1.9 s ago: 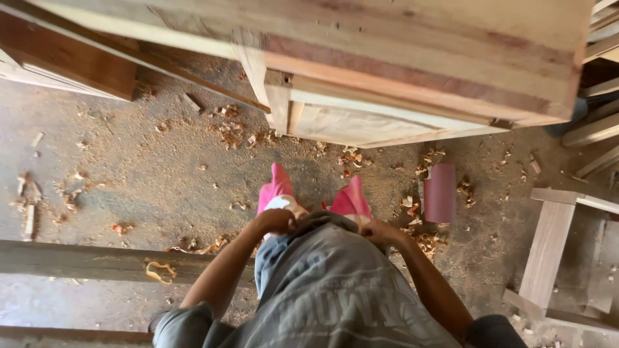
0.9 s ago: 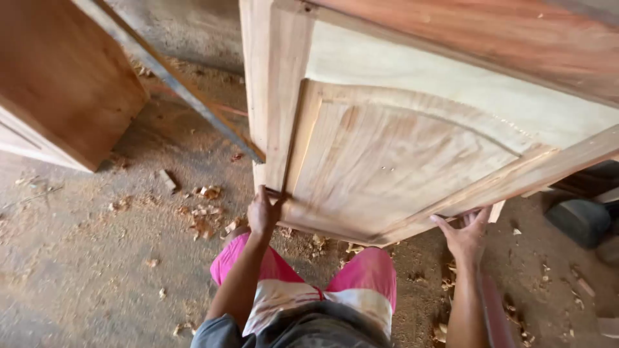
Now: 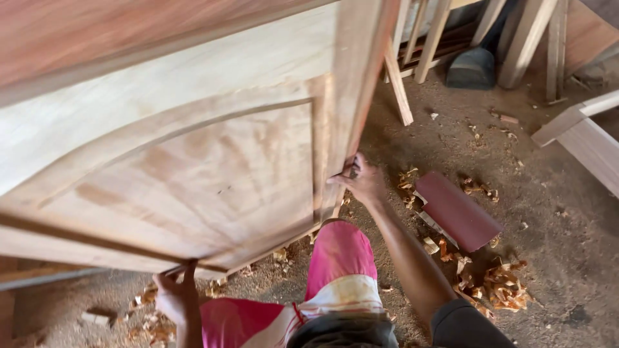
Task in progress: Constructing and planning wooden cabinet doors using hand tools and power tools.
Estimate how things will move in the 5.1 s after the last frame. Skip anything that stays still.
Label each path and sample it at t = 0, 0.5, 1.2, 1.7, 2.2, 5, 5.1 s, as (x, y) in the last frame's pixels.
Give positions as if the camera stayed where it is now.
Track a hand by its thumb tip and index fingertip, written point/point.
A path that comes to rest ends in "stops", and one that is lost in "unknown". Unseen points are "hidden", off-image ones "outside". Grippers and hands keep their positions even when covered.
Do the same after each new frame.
wooden cabinet door with arched panel: (208, 174) (200, 178) (191, 196) (205, 183) (191, 162) hidden hidden
left hand: (189, 260)/(168, 274) (190, 257)/(172, 264) (186, 267)/(171, 279) (182, 269)/(172, 275) (175, 261)/(157, 269) unknown
right hand: (330, 175)/(346, 157) (339, 203)/(347, 170) (333, 211)/(342, 179) (335, 95)/(382, 21) (346, 59)/outside unknown

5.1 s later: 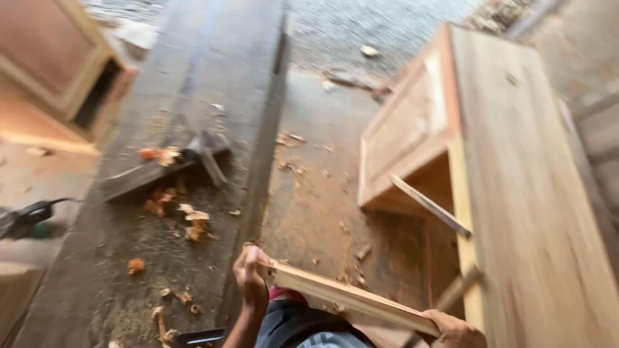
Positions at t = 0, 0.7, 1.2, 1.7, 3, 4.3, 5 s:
wooden cabinet door with arched panel: (348, 298) (290, 276) outside outside (241, 307) (252, 313) (260, 312)
dark wooden hand plane with cross handle: (172, 167) (172, 167) (172, 167) (172, 167) (177, 152) (206, 236) (226, 252)
left hand: (250, 251)/(263, 263) (235, 340)/(249, 321) outside outside (244, 251)/(249, 271) (249, 269)/(259, 304) (240, 270)/(256, 308)
right hand: (426, 314)/(423, 301) (330, 189)/(322, 187) (273, 247)/(262, 250) (260, 278)/(251, 280) (220, 136)/(191, 143) (238, 191)/(203, 218) (255, 199)/(220, 232)

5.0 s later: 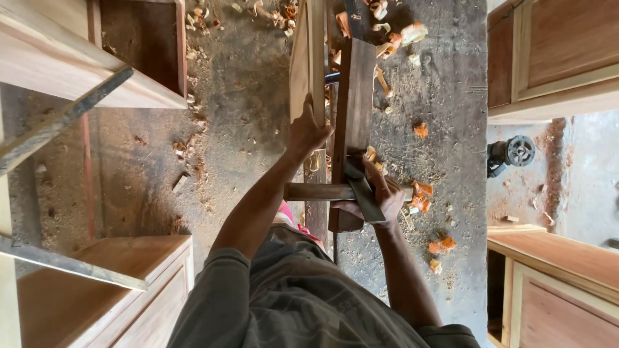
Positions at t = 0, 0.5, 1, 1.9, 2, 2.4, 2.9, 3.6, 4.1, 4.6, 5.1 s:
dark wooden hand plane with cross handle: (352, 140) (326, 127) (326, 145) (321, 129) (323, 126) (322, 80) (323, 99) (324, 155) (327, 125) outside (418, 182)
left hand: (328, 129)/(303, 92) (311, 146)/(307, 122) (321, 186)/(319, 150) (326, 179)/(326, 148) (337, 187)/(325, 148) (325, 126)/(322, 96) (317, 140)/(322, 109) (313, 196)/(325, 173) (317, 167)/(326, 146) (341, 9)/outside (215, 134)/(207, 136)
right hand: (338, 204)/(367, 159) (329, 171)/(344, 140) (342, 189)/(343, 157) (343, 173)/(340, 136) (345, 167)/(343, 134) (326, 123)/(341, 74) (338, 139)/(337, 92) (345, 193)/(342, 158) (338, 149)/(343, 106) (321, 7)/outside (393, 217)/(433, 198)

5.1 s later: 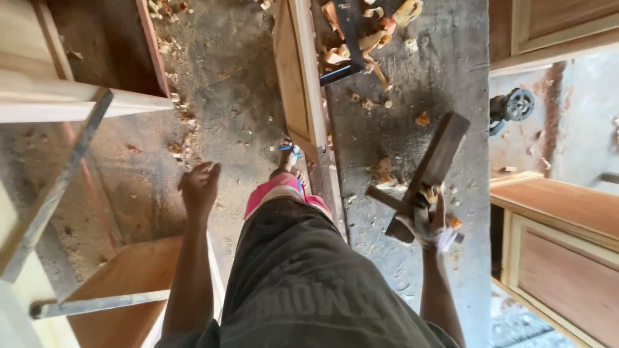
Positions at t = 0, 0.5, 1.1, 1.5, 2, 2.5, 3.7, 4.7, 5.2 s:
wooden cabinet door with arched panel: (298, 68) (300, 70) (243, 67) (168, 37) outside outside outside outside outside
left hand: (222, 168)/(212, 166) (315, 50)/(291, 40) (233, 23)/(216, 31) outside/(142, 12) outside outside outside outside outside
right hand: (406, 217)/(444, 195) (333, 209)/(382, 183) (283, 138)/(298, 123) (274, 73)/(274, 55) outside outside outside outside outside

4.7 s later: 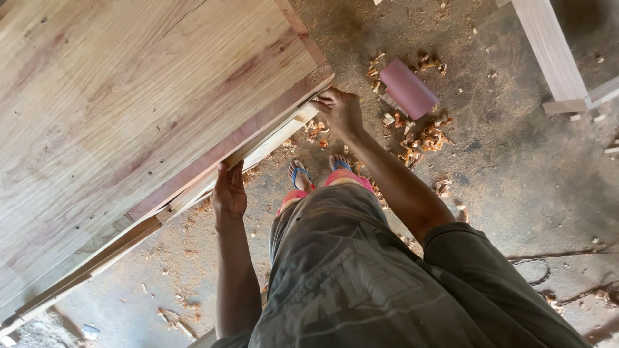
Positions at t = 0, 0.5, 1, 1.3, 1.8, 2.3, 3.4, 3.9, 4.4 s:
wooden cabinet door with arched panel: (256, 150) (258, 148) (261, 155) (252, 148) (253, 146) (245, 143) (257, 133) (253, 141) (252, 145)
left hand: (219, 166)/(228, 161) (221, 167)/(227, 161) (296, 197)/(287, 198) (322, 225)/(323, 226) (247, 189)/(240, 196) (230, 177)/(224, 183) (232, 174)/(221, 180) (236, 174)/(231, 179) (230, 176)/(230, 180)
right hand: (313, 100)/(319, 96) (296, 115)/(333, 65) (302, 110)/(333, 75) (301, 102)/(330, 66) (316, 93)/(353, 66) (295, 106)/(330, 85) (307, 119)/(330, 91) (312, 117)/(338, 96) (306, 116)/(333, 106)

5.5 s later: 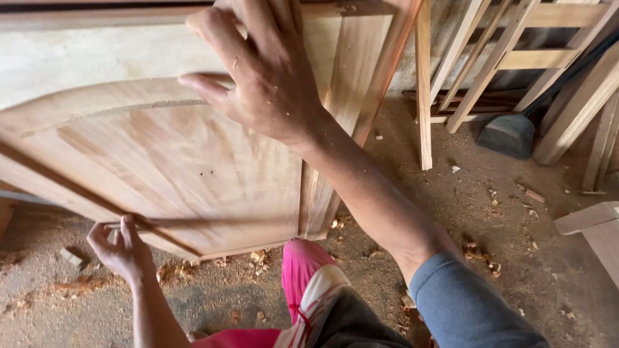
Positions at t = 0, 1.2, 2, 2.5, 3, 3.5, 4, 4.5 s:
wooden cabinet door with arched panel: (193, 159) (195, 157) (204, 194) (219, 199) (210, 189) (175, 174) (213, 157) (233, 169)
left hand: (128, 214)/(109, 220) (126, 217)/(104, 221) (121, 250)/(76, 251) (119, 229)/(92, 232) (123, 230)/(83, 231) (125, 237)/(81, 238) (134, 232)/(84, 238) (144, 234)/(97, 236)

